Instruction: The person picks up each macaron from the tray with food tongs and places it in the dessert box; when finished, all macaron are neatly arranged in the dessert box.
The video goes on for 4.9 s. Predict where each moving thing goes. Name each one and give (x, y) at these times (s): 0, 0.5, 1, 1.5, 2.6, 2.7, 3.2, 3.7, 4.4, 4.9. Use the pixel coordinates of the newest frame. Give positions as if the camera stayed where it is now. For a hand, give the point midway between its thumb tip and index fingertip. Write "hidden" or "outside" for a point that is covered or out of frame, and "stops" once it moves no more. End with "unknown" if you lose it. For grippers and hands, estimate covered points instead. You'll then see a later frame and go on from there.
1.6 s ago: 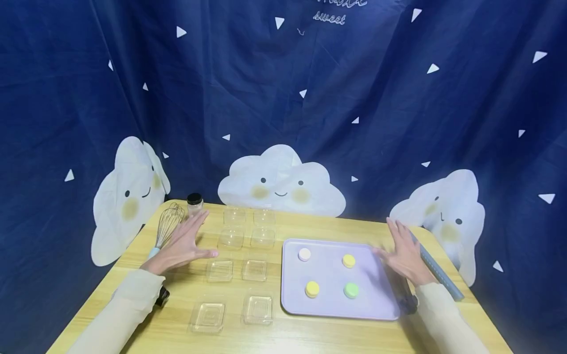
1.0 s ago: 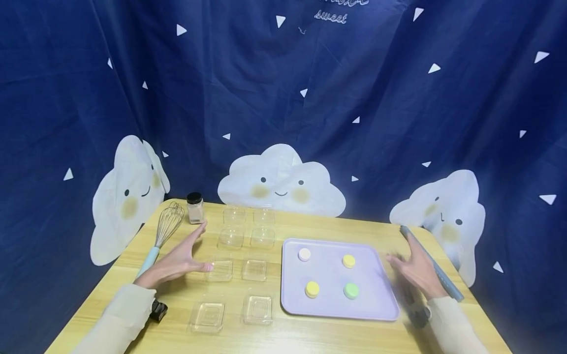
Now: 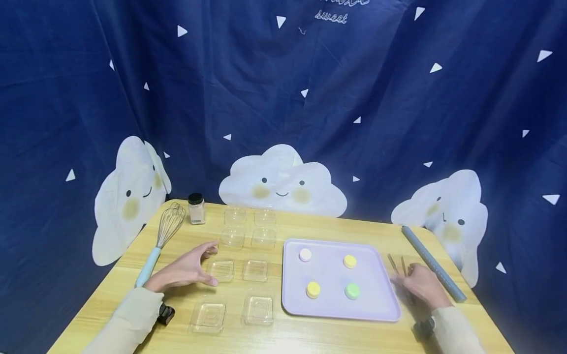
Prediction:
metal food tongs: (400, 272) (400, 272) (405, 263) (404, 242) (342, 232) (334, 237) (321, 251) (321, 256) (322, 254) (326, 238)
pale pink macaron: (305, 255) (305, 255) (305, 255) (305, 255) (305, 255) (305, 255) (305, 255) (305, 254) (307, 250) (312, 231)
right hand: (399, 280) (401, 280) (409, 265) (408, 249) (346, 236) (337, 241) (323, 256) (322, 260) (325, 259) (330, 242)

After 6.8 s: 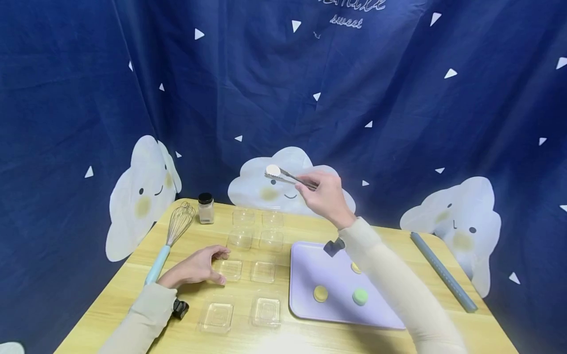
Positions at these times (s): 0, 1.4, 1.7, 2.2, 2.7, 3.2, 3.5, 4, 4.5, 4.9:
metal food tongs: (291, 179) (243, 254) (243, 260) (242, 262) (243, 261) (247, 254) (254, 238) (277, 216) (315, 206) (347, 209)
pale pink macaron: (273, 171) (227, 257) (229, 264) stops
left hand: (226, 268) (225, 269) (226, 268) (226, 268) (225, 267) (225, 265) (224, 257) (240, 241) (260, 242) (260, 251)
right hand: (295, 182) (247, 256) (248, 263) (248, 266) (249, 263) (252, 253) (257, 240) (279, 218) (317, 212) (349, 212)

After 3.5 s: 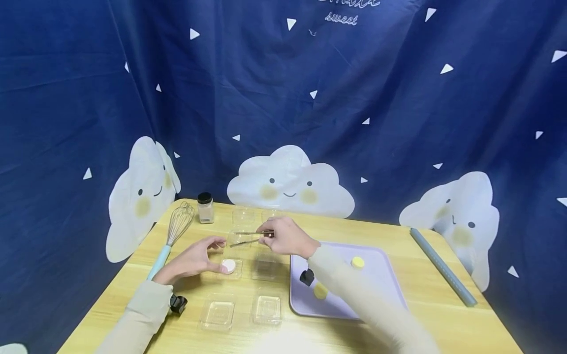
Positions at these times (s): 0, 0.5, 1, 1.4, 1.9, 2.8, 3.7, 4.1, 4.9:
metal food tongs: (253, 237) (276, 215) (313, 204) (345, 207) (372, 218) (380, 254) (375, 265) stops
left hand: (224, 256) (239, 240) (259, 241) (259, 250) (260, 259) (260, 264) stops
right hand: (255, 239) (278, 217) (315, 210) (347, 210) (373, 222) (382, 258) (380, 272) stops

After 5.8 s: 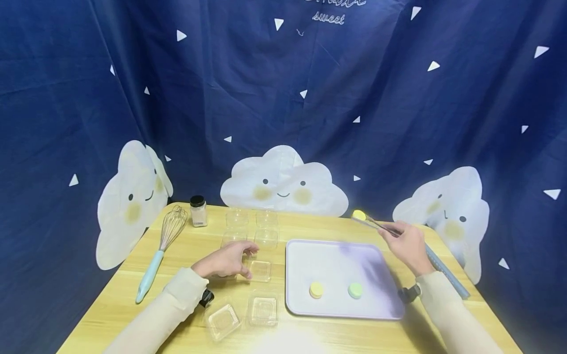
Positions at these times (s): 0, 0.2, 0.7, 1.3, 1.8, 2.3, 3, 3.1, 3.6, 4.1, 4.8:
metal food tongs: (377, 224) (376, 217) (359, 203) (333, 201) (305, 214) (284, 239) (276, 260) stops
yellow macaron: (359, 215) (357, 206) (341, 193) (314, 192) (286, 208) (263, 238) (258, 263) stops
right hand: (380, 229) (378, 220) (361, 207) (335, 204) (307, 218) (285, 242) (277, 263) (277, 263) (277, 266) (278, 265) (280, 261)

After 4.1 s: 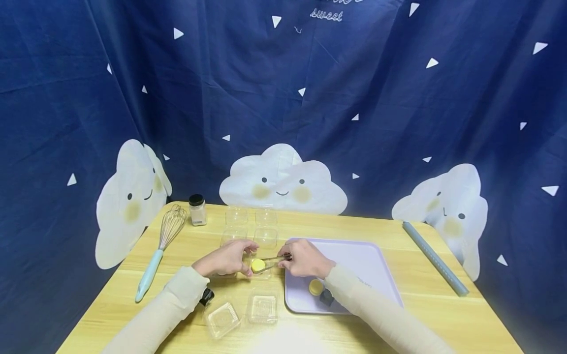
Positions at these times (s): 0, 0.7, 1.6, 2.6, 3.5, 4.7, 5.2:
metal food tongs: (274, 261) (275, 257) (298, 228) (337, 227) (346, 232) (350, 242) (342, 257)
left hand: (254, 263) (254, 264) (246, 238) (220, 308) stops
right hand: (277, 264) (279, 259) (299, 230) (339, 231) (348, 235) (352, 244) (344, 262)

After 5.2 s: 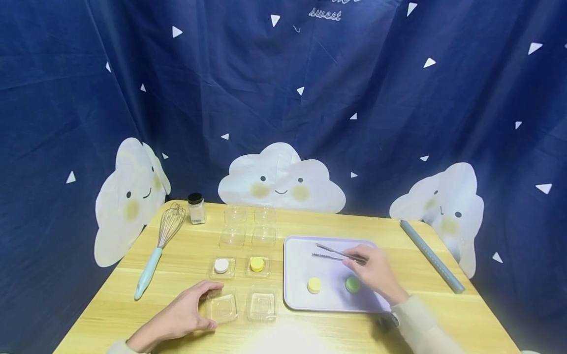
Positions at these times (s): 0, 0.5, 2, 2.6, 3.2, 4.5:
metal food tongs: (340, 255) (334, 276) (347, 262) (361, 229) (347, 197) (286, 201)
yellow macaron: (314, 285) (314, 285) (326, 257) (340, 220) (328, 187) (260, 196)
right hand: (343, 260) (335, 280) (350, 267) (365, 232) (353, 201) (289, 205)

